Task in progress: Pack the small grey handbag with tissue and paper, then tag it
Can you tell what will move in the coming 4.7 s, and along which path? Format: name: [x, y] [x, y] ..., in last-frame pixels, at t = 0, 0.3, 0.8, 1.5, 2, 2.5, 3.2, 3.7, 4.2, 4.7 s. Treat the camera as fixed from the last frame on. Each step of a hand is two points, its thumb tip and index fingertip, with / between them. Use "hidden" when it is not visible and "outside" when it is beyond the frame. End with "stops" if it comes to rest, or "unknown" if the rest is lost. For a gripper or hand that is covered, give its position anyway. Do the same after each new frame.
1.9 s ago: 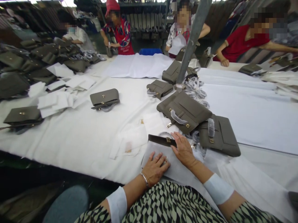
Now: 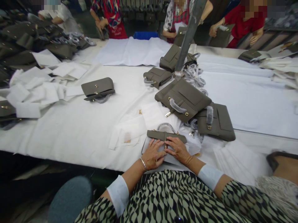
small grey handbag with tissue: [166, 143] [167, 144] [169, 143] [169, 141] [165, 144] [168, 149] [170, 155] [159, 163] [153, 157] [155, 152]
left hand: [164, 159]/[166, 154] [167, 147]/[163, 148] [166, 148]/[167, 147] [161, 145]/[155, 131] [153, 141]/[145, 132] [152, 158]/[150, 144] [154, 149]/[150, 135] [137, 152]/[137, 148] [129, 143]/[126, 139] [126, 142]/[126, 142]
right hand: [166, 150]/[164, 143] [166, 151]/[165, 143] [166, 152]/[165, 143] [169, 131]/[169, 126] [171, 133]/[173, 136] [172, 137]/[174, 137] [171, 150]/[174, 144] [159, 164]/[162, 163] [157, 147]/[162, 154] [156, 144]/[161, 150]

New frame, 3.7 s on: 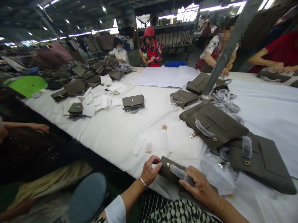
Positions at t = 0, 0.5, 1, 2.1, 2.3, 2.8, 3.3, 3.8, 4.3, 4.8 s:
small grey handbag with tissue: [183, 178] [176, 172] [178, 167] [183, 172] [183, 172] [183, 172] [183, 172] [183, 172] [182, 173] [183, 176]
brown paper tag with string: [149, 148] [149, 148] [149, 146] [165, 162] [171, 168] [173, 162] [180, 168] hidden hidden hidden
left hand: [159, 163]/[159, 160] [151, 153]/[148, 148] [148, 151]/[147, 151] [172, 158]/[169, 159] [167, 155]/[165, 158] [169, 163]/[166, 166] [173, 168]/[169, 172] [176, 185]/[174, 188] [176, 185]/[179, 187] [174, 193]/[176, 181]
right hand: [181, 181]/[185, 182] [180, 163]/[184, 173] [179, 160]/[184, 169] [167, 164]/[164, 161] [172, 157]/[171, 162] [176, 152]/[178, 158] [176, 157]/[179, 158] [181, 174]/[180, 171] [179, 168]/[177, 168] [179, 183]/[175, 168]

